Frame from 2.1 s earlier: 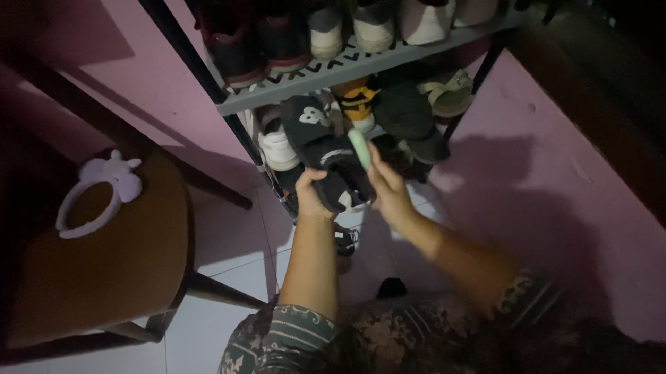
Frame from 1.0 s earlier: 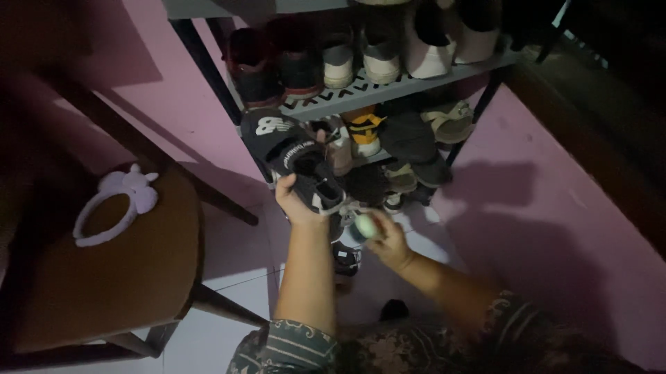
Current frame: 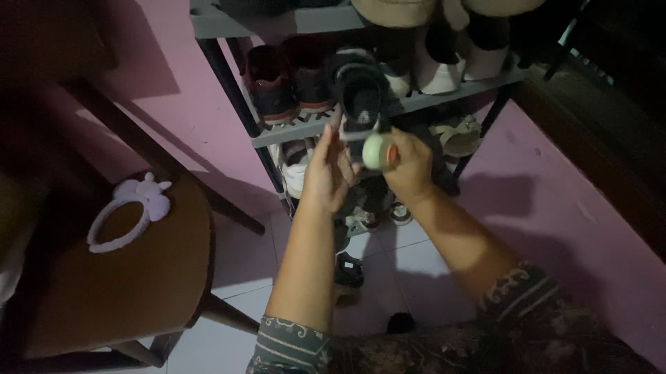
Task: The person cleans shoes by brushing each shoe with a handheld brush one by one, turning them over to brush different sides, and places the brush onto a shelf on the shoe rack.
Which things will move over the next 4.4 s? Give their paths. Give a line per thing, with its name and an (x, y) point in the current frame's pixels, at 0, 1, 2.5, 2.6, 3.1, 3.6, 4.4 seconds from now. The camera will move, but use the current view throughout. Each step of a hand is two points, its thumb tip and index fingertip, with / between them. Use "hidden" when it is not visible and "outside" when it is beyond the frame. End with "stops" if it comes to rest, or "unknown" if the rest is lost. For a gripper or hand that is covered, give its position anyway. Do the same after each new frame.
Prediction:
light green shoe brush: (383, 154) (395, 72) (382, 91) (379, 143) (353, 231) (316, 290) (330, 295)
left hand: (326, 128)/(344, 114) (310, 134)/(327, 114) (323, 144)/(334, 129) (350, 164)/(346, 142) (363, 242)/(361, 231) (328, 289)/(323, 287) (336, 283)/(338, 285)
right hand: (379, 149)/(386, 132) (410, 90)/(408, 70) (402, 102)/(397, 63) (387, 148)/(383, 126) (362, 255)/(361, 232) (401, 299)/(403, 284) (384, 324)/(390, 314)

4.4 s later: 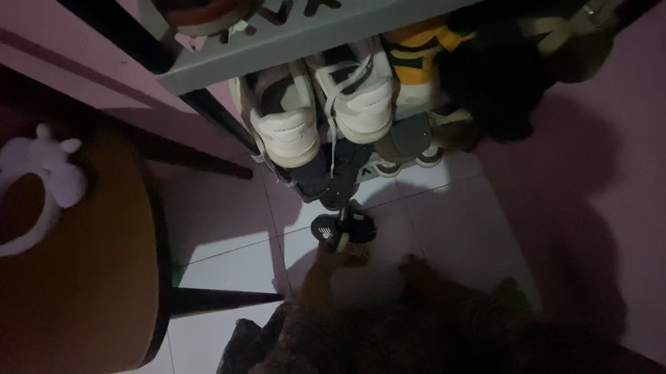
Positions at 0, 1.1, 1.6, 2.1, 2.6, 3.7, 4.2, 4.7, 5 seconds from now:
light green shoe brush: (342, 243) (328, 253) (332, 232) (344, 183) (330, 172) (330, 200) (343, 192) (346, 190) (354, 192)
small beige patterned shoe: (353, 256) (352, 256) (370, 241) (411, 191) (376, 156) (371, 193) (382, 178) (387, 172) (398, 181)
large dark slip-on shoe: (416, 294) (414, 261) (505, 252) (554, 184) outside (602, 205) (560, 172) (616, 164) (642, 184)
left hand: (349, 230)/(351, 229) (344, 249)/(341, 245) (345, 220)/(351, 220) (357, 167)/(369, 168) (331, 147)/(347, 143) (340, 181)/(345, 180) (351, 174)/(358, 174) (354, 169)/(363, 167) (363, 172)/(370, 171)
right hand: (405, 259)/(411, 247) (444, 233)/(455, 235) (531, 188)/(531, 187) (563, 136)/(553, 134) (620, 113)/(606, 103) (603, 169)/(572, 162) (518, 143)/(505, 144) (504, 75)/(482, 86) (503, 101)/(487, 103)

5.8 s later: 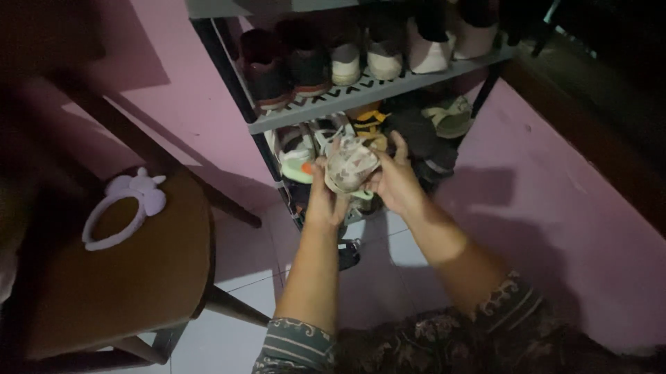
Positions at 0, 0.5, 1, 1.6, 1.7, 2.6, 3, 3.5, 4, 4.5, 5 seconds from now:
light green shoe brush: (315, 175) (297, 173) (299, 173) (372, 165) (398, 145) (369, 154) (344, 185) (346, 175) (345, 196) (343, 190) (363, 194)
small beige patterned shoe: (350, 166) (332, 157) (332, 161) (373, 218) (365, 210) (351, 201) (338, 193) (337, 195) (321, 194) (333, 206) (328, 180)
left hand: (314, 161)/(337, 141) (299, 156)/(310, 138) (286, 153)/(316, 138) (366, 170)/(392, 191) (355, 167)/(384, 190) (328, 160)/(364, 168) (309, 161)/(343, 159) (310, 162)/(336, 161) (288, 163)/(320, 160) (313, 159)/(340, 166) (290, 157)/(327, 149)
right hand: (379, 150)/(387, 138) (370, 163)/(357, 172) (358, 190)/(348, 179) (379, 156)/(357, 170) (412, 132)/(384, 137) (368, 160)/(364, 142) (348, 192)/(340, 175) (344, 180)/(338, 160) (350, 199)/(339, 189) (344, 198)/(336, 180) (349, 212)/(347, 185)

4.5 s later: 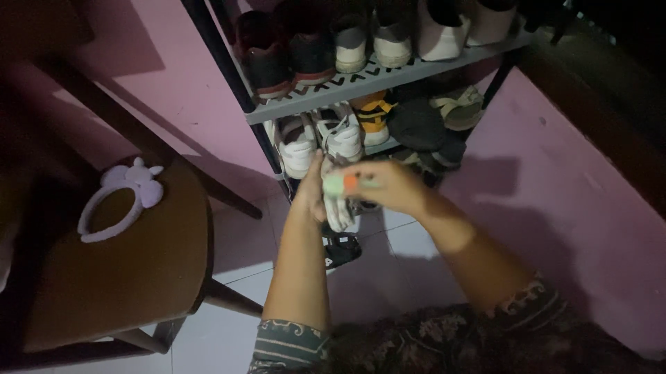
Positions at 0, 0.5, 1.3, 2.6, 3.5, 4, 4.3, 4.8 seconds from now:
light green shoe brush: (349, 184) (369, 189) (366, 194) (463, 193) (376, 287) (326, 295) (324, 281) (333, 283)
black sandal with white logo: (341, 251) (341, 251) (341, 251) (341, 251) (341, 251) (341, 251) (319, 251) (323, 260)
small beige patterned shoe: (337, 199) (334, 173) (358, 142) (364, 153) stops
left hand: (318, 151)/(346, 159) (295, 150)/(332, 141) (332, 145)/(349, 140) (352, 221)/(360, 225) (324, 319)/(325, 308) (312, 308)/(308, 289) (321, 301)/(318, 282) (323, 287)/(318, 284)
right hand: (350, 193)/(342, 174) (354, 207)/(353, 179) (357, 192)/(359, 172) (444, 197)/(459, 190) (347, 307)/(350, 295) (326, 305)/(325, 285) (327, 291)/(322, 276) (329, 281)/(330, 267)

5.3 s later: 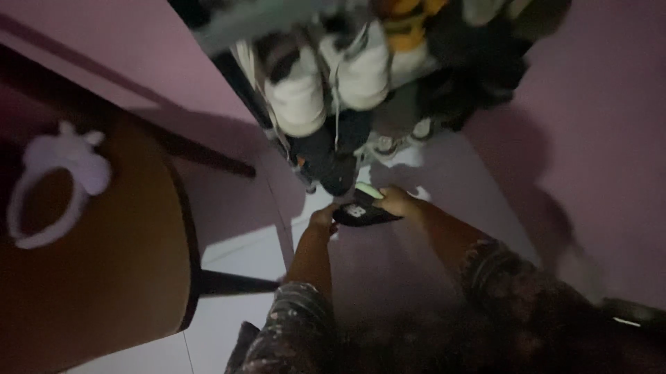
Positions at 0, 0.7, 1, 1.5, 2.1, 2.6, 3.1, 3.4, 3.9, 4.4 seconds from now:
light green shoe brush: (371, 193) (415, 142) (404, 118) (386, 106) (401, 75) (368, 99) (402, 59) (370, 96) (401, 66) (328, 157)
black sandal with white logo: (365, 213) (395, 191) (409, 176) (402, 183) (392, 177) (381, 185) (386, 175) (368, 180) (377, 189) (342, 175)
left hand: (338, 204)/(336, 212) (327, 132)/(368, 116) (353, 103)/(393, 103) (347, 97)/(385, 102) (338, 97)/(383, 101) (325, 95)/(375, 97) (311, 98)/(377, 92) (306, 98)/(365, 91) (326, 107)/(367, 111) (312, 110)/(353, 109)
right hand: (371, 205)/(374, 200) (400, 145)/(392, 137) (413, 144)/(410, 108) (392, 129)/(389, 104) (405, 97)/(411, 52) (386, 133)/(374, 104) (413, 78)/(411, 48) (380, 120)/(382, 92) (401, 90)/(401, 71) (330, 177)/(328, 154)

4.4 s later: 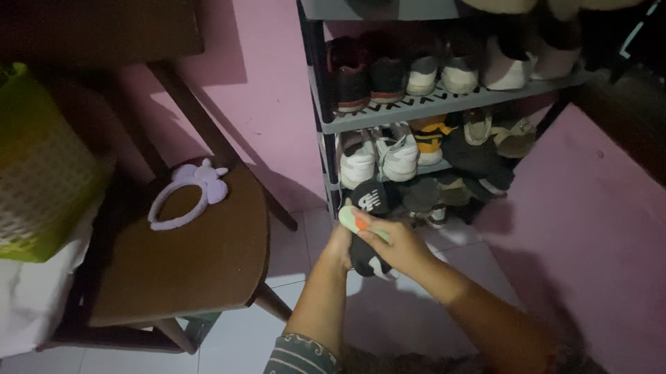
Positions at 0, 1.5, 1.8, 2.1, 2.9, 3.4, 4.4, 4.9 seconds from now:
light green shoe brush: (361, 223) (367, 233) (358, 249) (365, 223) (364, 223) (355, 235) (350, 249) (345, 242)
black sandal with white logo: (369, 231) (331, 210) (342, 206) (349, 199) (352, 218) (338, 218) (330, 226) (332, 222)
left hand: (350, 204)/(375, 208) (298, 201)/(322, 187) (310, 197)/(337, 185) (334, 191)/(340, 184) (336, 206)/(353, 204) (322, 206)/(335, 205) (317, 210)/(329, 209) (314, 204)/(334, 205)
right hand: (361, 235)/(361, 222) (369, 249)/(365, 218) (363, 262)/(357, 231) (368, 245)/(371, 207) (368, 235)/(367, 212) (366, 251)/(363, 229) (358, 262)/(353, 239) (353, 258)/(352, 233)

